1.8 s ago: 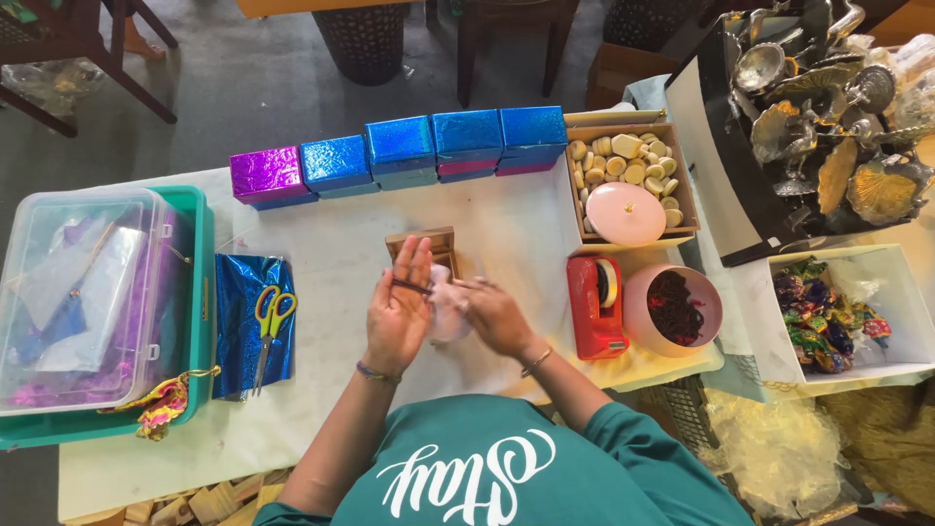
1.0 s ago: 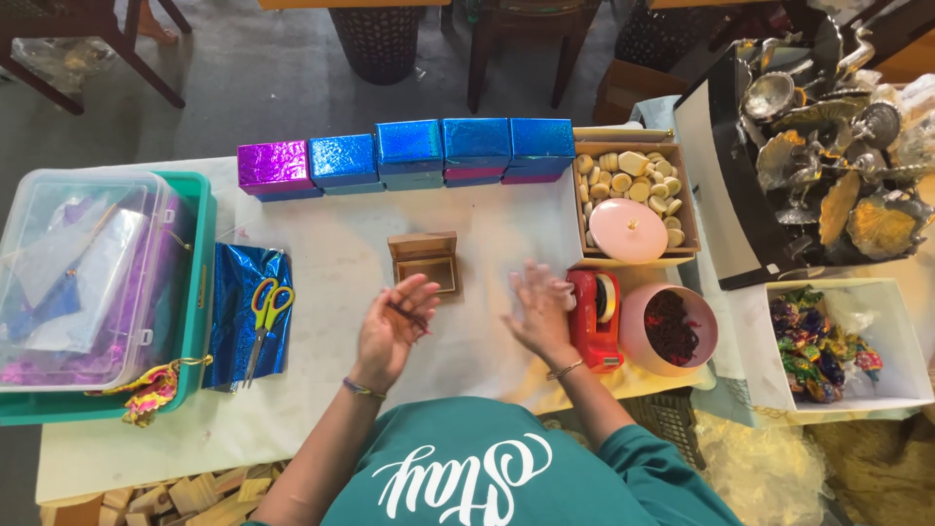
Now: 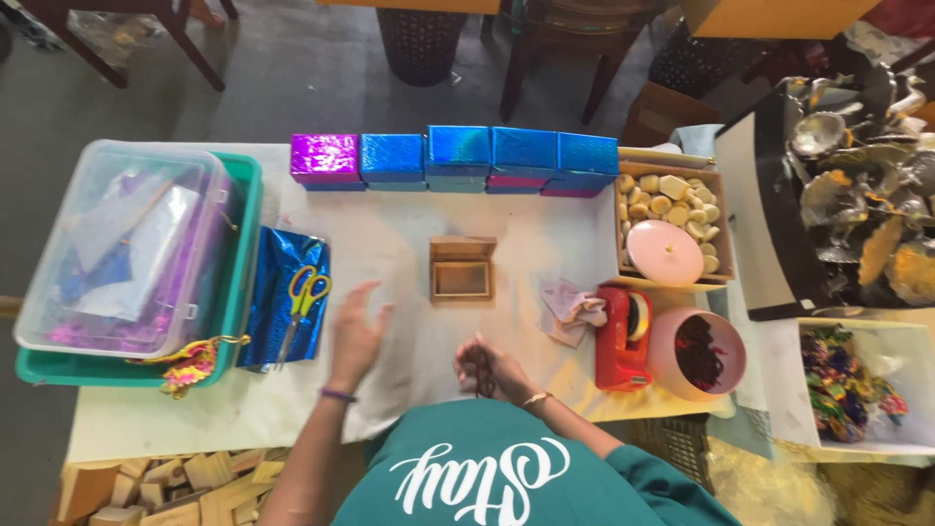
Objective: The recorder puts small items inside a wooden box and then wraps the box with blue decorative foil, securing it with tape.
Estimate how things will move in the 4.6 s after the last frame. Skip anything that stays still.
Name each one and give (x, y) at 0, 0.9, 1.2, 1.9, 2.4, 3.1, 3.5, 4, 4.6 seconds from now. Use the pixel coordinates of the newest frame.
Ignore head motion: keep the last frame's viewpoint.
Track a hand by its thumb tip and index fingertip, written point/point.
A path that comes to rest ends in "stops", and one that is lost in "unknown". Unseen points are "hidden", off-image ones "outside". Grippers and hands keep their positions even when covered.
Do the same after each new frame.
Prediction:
dark red bead string: (481, 373) (501, 314) hidden hidden hidden hidden hidden hidden hidden
yellow and pink floral pouch: (188, 367) (197, 346) (319, 340) (405, 305) (423, 292) (447, 296) (455, 316) (450, 329) (448, 334)
left hand: (387, 306)/(375, 283) (215, 344)/(203, 346) (314, 319)/(324, 317) (417, 325)/(419, 289) (420, 305)/(423, 280) (418, 321)/(428, 288) (441, 339)/(454, 318) (455, 341)/(457, 309) (423, 303)/(426, 268)
right hand: (481, 335)/(465, 352) (507, 291)/(493, 292) (455, 322)/(456, 330) (432, 327)/(427, 318) (429, 315)/(448, 287) (468, 298)/(481, 290) (467, 317)/(480, 297) (472, 330)/(449, 315) (467, 322)/(462, 318)

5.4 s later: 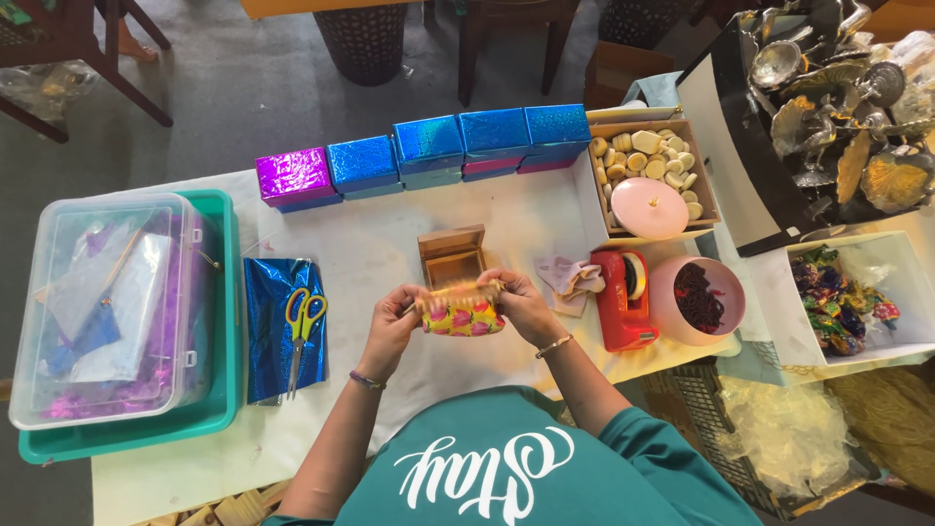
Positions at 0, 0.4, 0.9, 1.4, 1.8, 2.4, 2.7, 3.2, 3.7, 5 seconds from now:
yellow and pink floral pouch: (462, 311) (458, 301) (457, 308) (450, 312) (455, 314) (464, 317) (455, 309) (455, 324) (450, 318) (450, 273)
left hand: (423, 303)/(429, 295) (437, 306)/(431, 287) (438, 309)/(435, 309) (437, 310)/(434, 303) (437, 306)/(441, 298) (421, 306)/(434, 301) (436, 307)/(436, 301) (439, 321)/(443, 315) (432, 318)/(433, 298) (421, 278)/(417, 278)
right hand: (489, 288)/(483, 287) (482, 297)/(482, 275) (486, 285)/(480, 259) (480, 298)/(470, 286) (481, 298)/(477, 290) (490, 293)/(487, 287) (486, 285)/(477, 285) (479, 311)/(472, 304) (475, 321)/(466, 308) (472, 265)/(480, 269)

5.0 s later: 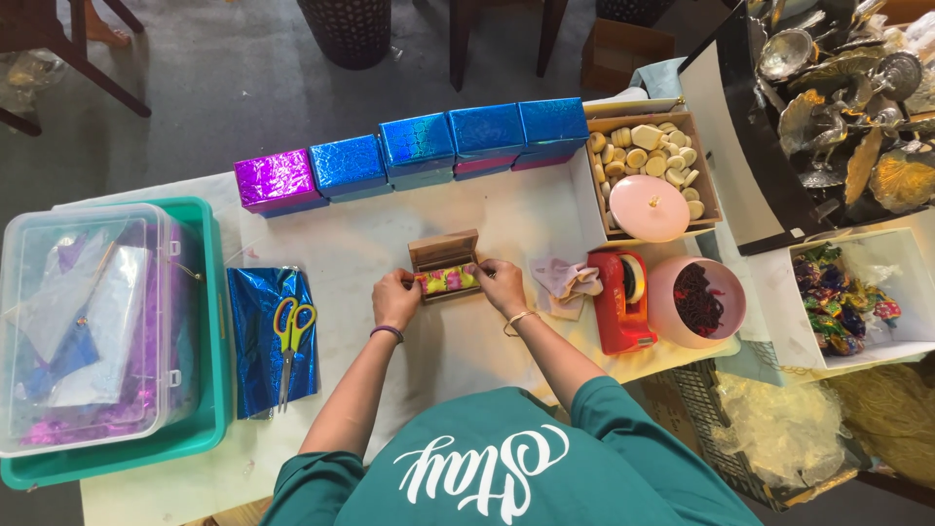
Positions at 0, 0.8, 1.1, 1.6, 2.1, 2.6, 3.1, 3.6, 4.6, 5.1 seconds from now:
left hand: (417, 280)/(413, 279) (431, 275)/(433, 280) (432, 283)/(430, 271) (436, 282)/(437, 267) (449, 295)/(445, 287) (426, 298)/(433, 273) (414, 288)/(403, 260) (428, 307)/(416, 279) (399, 318)/(379, 289) (313, 332)/(287, 327)
right hand: (469, 266)/(478, 270) (465, 268)/(463, 265) (476, 273)/(460, 255) (471, 279)/(462, 267) (476, 286)/(469, 271) (490, 274)/(487, 265) (474, 250)/(477, 220) (478, 265)/(483, 272) (457, 326)/(460, 280) (466, 343)/(464, 334)

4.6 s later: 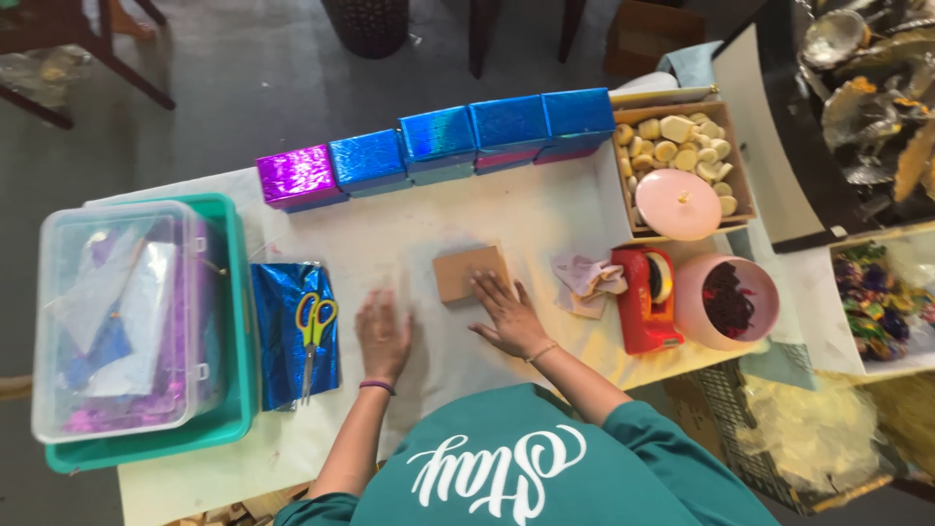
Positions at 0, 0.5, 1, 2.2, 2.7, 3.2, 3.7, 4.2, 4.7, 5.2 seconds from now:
small hinged wooden box: (470, 273) (448, 301) stops
yellow-handled scissors: (311, 336) (314, 329) (319, 323) (390, 325) (394, 326) (346, 326) (350, 326) (374, 317) (407, 323) (432, 317)
blue foil sheet: (295, 335) (293, 328) (304, 333) (379, 324) (386, 318) (402, 304) (425, 301) (432, 301) (458, 306) (489, 306)
left hand: (412, 318)/(392, 289) (326, 331)/(301, 326) (334, 329)/(310, 315) (416, 322)/(413, 321) (418, 319)/(411, 325) (367, 311)/(361, 309) (376, 318)/(369, 320) (401, 315)/(398, 313) (441, 322)/(432, 321) (460, 320)/(457, 310)
right hand: (471, 327)/(474, 281) (479, 345)/(478, 335) (470, 339)/(466, 332) (435, 330)/(428, 305) (442, 319)/(441, 289) (463, 296)/(462, 292) (479, 295)/(484, 286) (460, 305)/(463, 290) (454, 311)/(450, 291) (464, 303)/(458, 292)

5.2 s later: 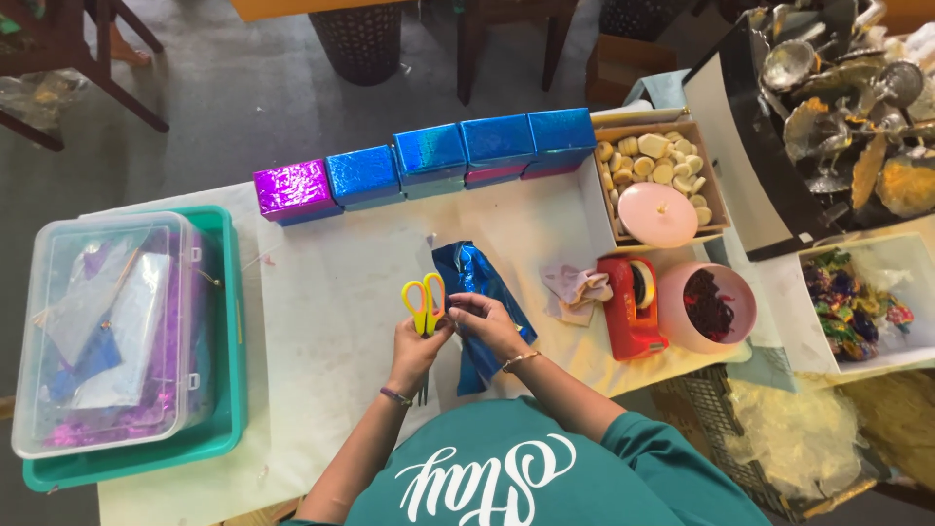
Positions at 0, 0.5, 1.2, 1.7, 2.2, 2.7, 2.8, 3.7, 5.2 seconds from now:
yellow-handled scissors: (424, 321) (425, 319) (329, 338) (236, 372) (285, 338) (324, 328) (317, 321) (285, 330) (289, 332)
blue foil sheet: (479, 310) (473, 306) (380, 289) (340, 330) (331, 326) (317, 312) (310, 313) (276, 308) (280, 313)
blue foil sheet with silver back: hidden hidden (462, 278) (498, 289) (508, 286) (510, 309) (505, 307) (502, 317) (415, 386)
left hand: (452, 327)/(449, 318) (451, 322)/(448, 316) (356, 333)/(351, 329) (258, 361)/(250, 362) (309, 328)/(276, 322) (331, 340)/(319, 320) (327, 329)/(313, 316) (308, 326)/(277, 314) (358, 355)/(341, 330)
right hand: (455, 311)/(450, 301) (457, 314)/(458, 312) (501, 287)/(498, 291) (568, 275)/(564, 273) (601, 277)/(596, 277) (594, 277)/(593, 278) (590, 276)/(588, 281) (582, 275)/(579, 278) (457, 386)/(441, 358)

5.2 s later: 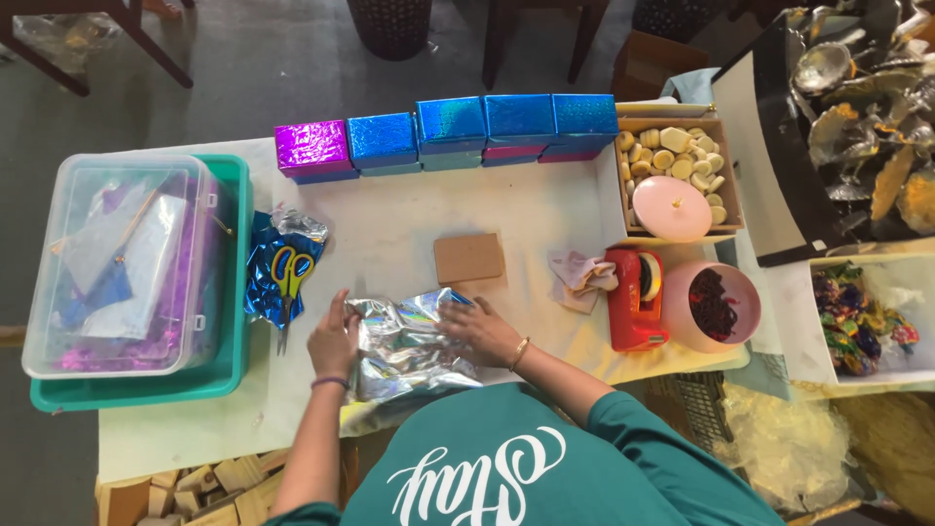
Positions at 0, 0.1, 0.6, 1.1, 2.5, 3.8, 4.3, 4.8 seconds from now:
small hinged wooden box: (469, 259) (469, 259) (463, 262) (507, 262) (473, 286) (482, 279) stops
blue foil sheet with silver back: (409, 351) (404, 338) (376, 315) (394, 268) (469, 278) (471, 286) (465, 269) (465, 258)
left hand: (355, 315)/(341, 288) (342, 298)/(337, 273) (437, 319)/(396, 289) (459, 325)/(445, 264) (463, 324)/(427, 251) (465, 323)/(466, 258) (409, 344)/(429, 299) (417, 284)/(415, 284)
right hand: (450, 355)/(438, 326) (459, 357)/(442, 326) (467, 295)/(459, 255) (521, 296)/(534, 246) (500, 311)/(481, 262) (528, 331)/(527, 326) (521, 293)/(520, 287) (529, 294)/(523, 283)

